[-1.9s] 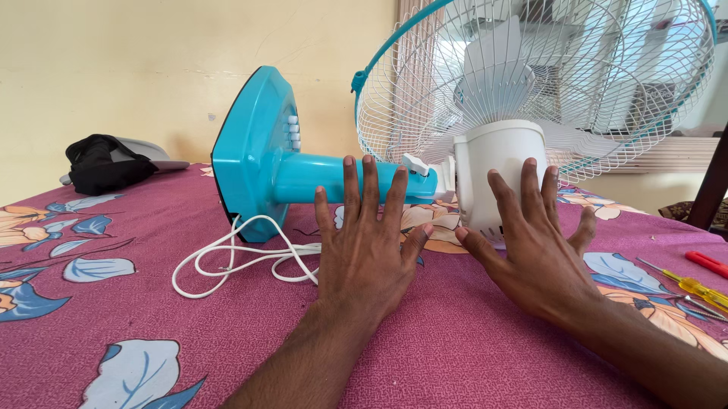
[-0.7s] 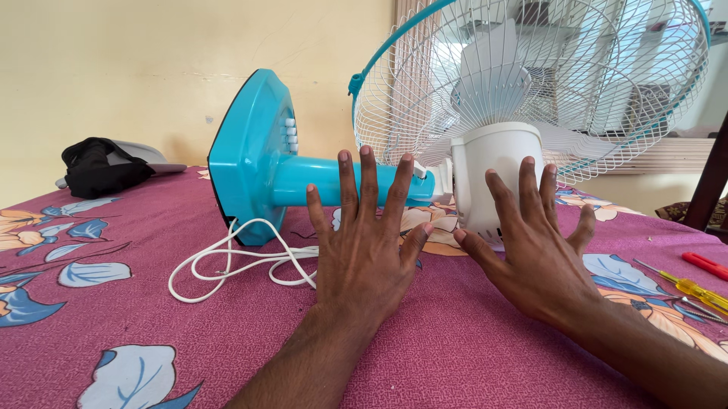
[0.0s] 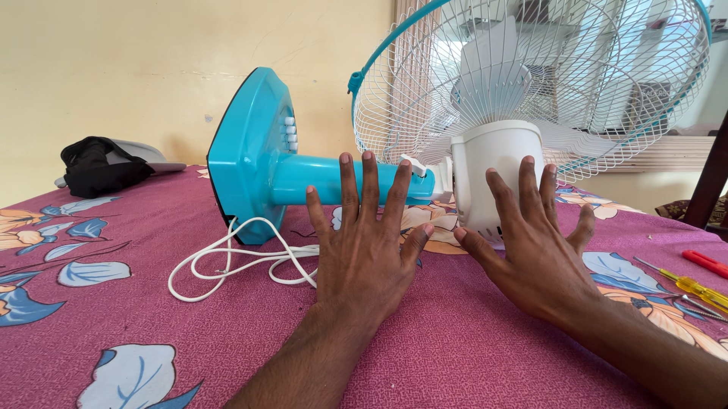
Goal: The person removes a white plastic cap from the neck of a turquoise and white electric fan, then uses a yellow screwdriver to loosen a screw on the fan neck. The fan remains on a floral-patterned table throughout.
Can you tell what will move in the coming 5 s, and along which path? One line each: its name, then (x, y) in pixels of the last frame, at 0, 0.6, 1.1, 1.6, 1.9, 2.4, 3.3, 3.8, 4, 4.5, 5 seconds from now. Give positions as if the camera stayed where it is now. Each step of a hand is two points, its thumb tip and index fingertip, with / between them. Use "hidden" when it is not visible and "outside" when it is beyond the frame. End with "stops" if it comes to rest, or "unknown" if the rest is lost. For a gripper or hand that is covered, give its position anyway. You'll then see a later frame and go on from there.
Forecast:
turquoise and white electric fan: (470, 142) (470, 142) (470, 142) (470, 142) (462, 147) (460, 145) (445, 149) stops
left hand: (430, 228)/(404, 164) (447, 242)/(404, 171) (421, 239)/(405, 164) (416, 238)/(405, 168) (420, 217)/(400, 139) (387, 229)/(365, 177) (371, 246)/(346, 185) (379, 240)/(354, 178) (384, 237)/(352, 190) (392, 240)/(355, 187) (397, 240)/(356, 171)
right hand: (460, 234)/(493, 169) (464, 243)/(493, 172) (473, 226)/(513, 158) (496, 213)/(547, 185) (491, 216)/(545, 183) (482, 217)/(533, 201) (480, 230)/(536, 206) (483, 227)/(530, 211) (483, 230)/(535, 177) (494, 207)/(531, 168) (509, 198)/(543, 160)

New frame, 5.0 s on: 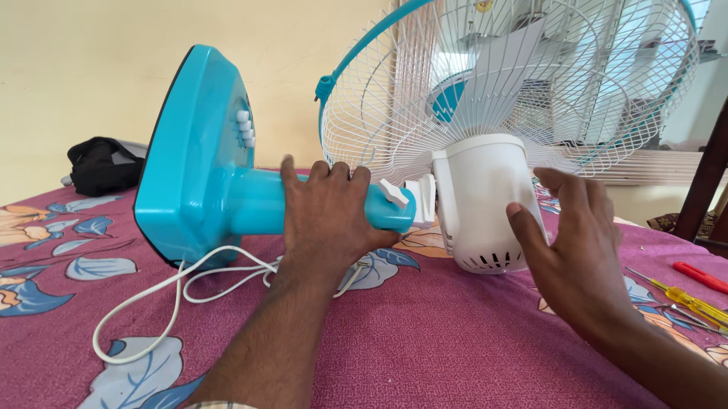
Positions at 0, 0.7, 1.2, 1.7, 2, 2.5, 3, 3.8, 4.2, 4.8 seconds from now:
left hand: (399, 245)/(361, 176) (404, 240)/(359, 185) (403, 244)/(355, 189) (401, 246)/(355, 197) (403, 245)/(354, 196) (400, 247)/(354, 199) (401, 246)/(355, 194) (406, 245)/(357, 190) (405, 246)/(355, 193) (406, 246)/(352, 196)
right hand: (511, 209)/(546, 173) (398, 189)/(404, 164) (392, 199)/(389, 180) (387, 201)/(383, 177) (378, 196)/(407, 192) (385, 201)/(404, 194) (390, 200)/(387, 182) (396, 204)/(373, 183) (401, 201)/(374, 186) (396, 177)/(425, 185)

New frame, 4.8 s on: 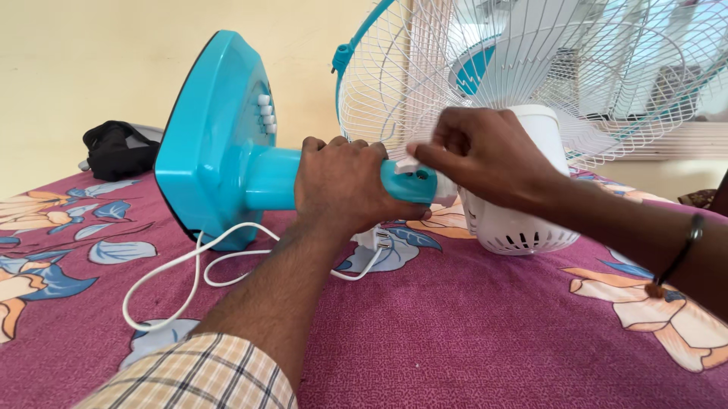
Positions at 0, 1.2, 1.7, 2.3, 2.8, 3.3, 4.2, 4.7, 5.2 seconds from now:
white plastic cap with bolt: (407, 165) hidden (413, 174) (407, 181) (412, 178) (414, 175) (415, 185) stops
right hand: (416, 153)/(445, 161) (410, 180)/(438, 184) (422, 185)/(407, 166) (402, 171)/(428, 198) (433, 181)/(410, 171) (434, 142)/(450, 176) (434, 177)/(405, 180) (412, 162)/(439, 182) (426, 185)/(408, 187)

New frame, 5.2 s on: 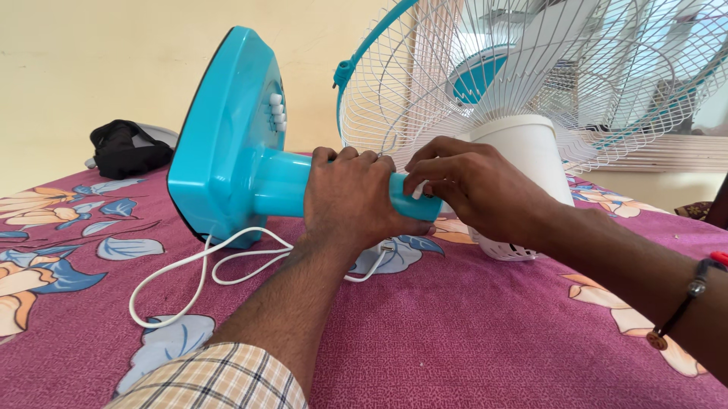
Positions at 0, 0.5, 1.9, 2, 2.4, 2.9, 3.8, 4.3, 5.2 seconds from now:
left hand: (428, 241)/(382, 183) (428, 241)/(378, 184) (428, 242)/(381, 185) (428, 242)/(382, 184) (427, 241)/(379, 185) (427, 239)/(381, 183) (417, 258)/(380, 181) (403, 255)/(383, 176) (402, 253)/(381, 176)
right hand: (429, 190)/(412, 192) (421, 156)/(428, 169) (429, 192)/(412, 193) (434, 192)/(415, 195) (448, 138)/(447, 145) (428, 189)/(408, 187) (416, 194)/(426, 174) (426, 191)/(408, 191) (423, 199)/(403, 181)

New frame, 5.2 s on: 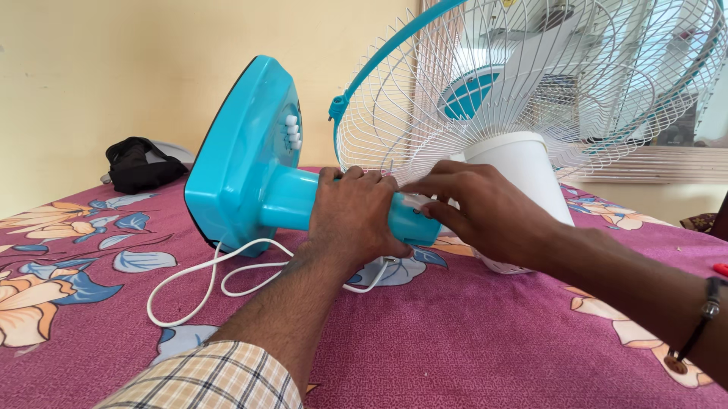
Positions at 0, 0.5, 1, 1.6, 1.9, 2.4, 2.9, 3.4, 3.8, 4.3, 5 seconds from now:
right hand: (427, 210)/(407, 193) (460, 169)/(454, 136) (406, 212)/(438, 194) (449, 201)/(421, 187) (466, 171)/(465, 172) (429, 208)/(413, 192) (448, 184)/(437, 160) (423, 208)/(420, 199) (429, 214)/(411, 206) (415, 186)/(446, 186) (441, 211)/(413, 203)

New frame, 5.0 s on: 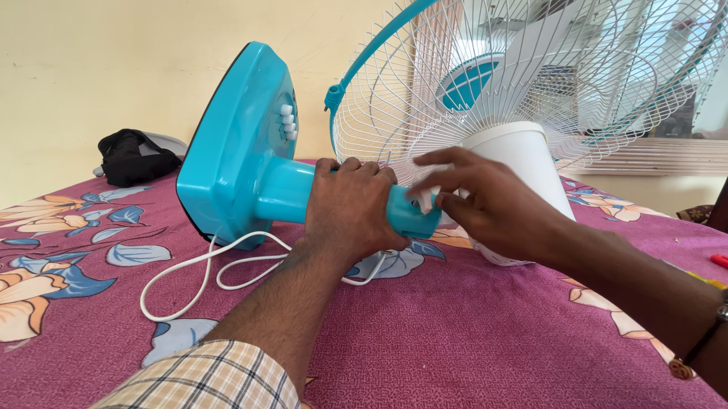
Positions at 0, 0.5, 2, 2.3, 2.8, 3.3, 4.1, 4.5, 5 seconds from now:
white plastic cap with bolt: (425, 200) (418, 196) (487, 195) (496, 188) (503, 181) (523, 227) (698, 262) (671, 300) (673, 299)
left hand: (403, 253)/(385, 181) (398, 249)/(386, 180) (408, 256)/(395, 177) (435, 200)/(404, 162) (492, 195)/(484, 210) (500, 227)/(491, 241) (535, 263)/(521, 263) (657, 246)/(658, 226) (630, 267)/(622, 242)
right hand: (438, 202)/(410, 194) (406, 212)/(424, 192) (497, 207)/(491, 192) (507, 197)/(510, 190) (523, 186)/(525, 192) (533, 222)/(524, 220) (704, 257)/(701, 261) (669, 287)/(685, 293) (683, 289)/(690, 299)

